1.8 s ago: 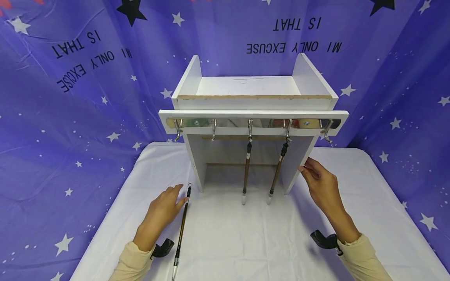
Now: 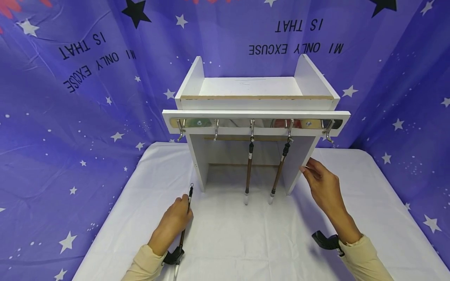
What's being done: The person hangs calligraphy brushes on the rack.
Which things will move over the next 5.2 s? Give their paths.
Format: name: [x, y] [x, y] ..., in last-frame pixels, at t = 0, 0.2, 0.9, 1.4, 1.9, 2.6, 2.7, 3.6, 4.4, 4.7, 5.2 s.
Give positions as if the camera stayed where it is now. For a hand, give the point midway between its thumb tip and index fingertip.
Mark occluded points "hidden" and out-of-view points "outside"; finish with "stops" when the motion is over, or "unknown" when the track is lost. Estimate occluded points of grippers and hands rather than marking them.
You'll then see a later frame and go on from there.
brown calligraphy brush with black ends: [184, 230] [183, 230] [181, 229] [178, 224] [179, 212] [187, 204] [188, 202] [201, 190] [205, 184] stops
left hand: [185, 208] [186, 207] [185, 207] [184, 198] [183, 189] [190, 186] [191, 186] [202, 177] [206, 172] stops

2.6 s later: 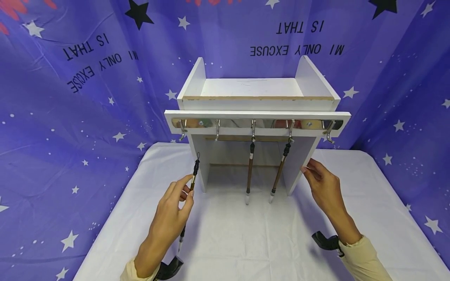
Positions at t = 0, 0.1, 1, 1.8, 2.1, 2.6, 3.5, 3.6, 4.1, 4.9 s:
brown calligraphy brush with black ends: [188, 203] [190, 201] [203, 189] [206, 184] [207, 183] [208, 182] [210, 178] [211, 177] [213, 174] [218, 172]
left hand: [191, 186] [193, 185] [204, 176] [207, 171] [208, 171] [209, 170] [211, 166] [211, 166] [213, 164] [217, 162]

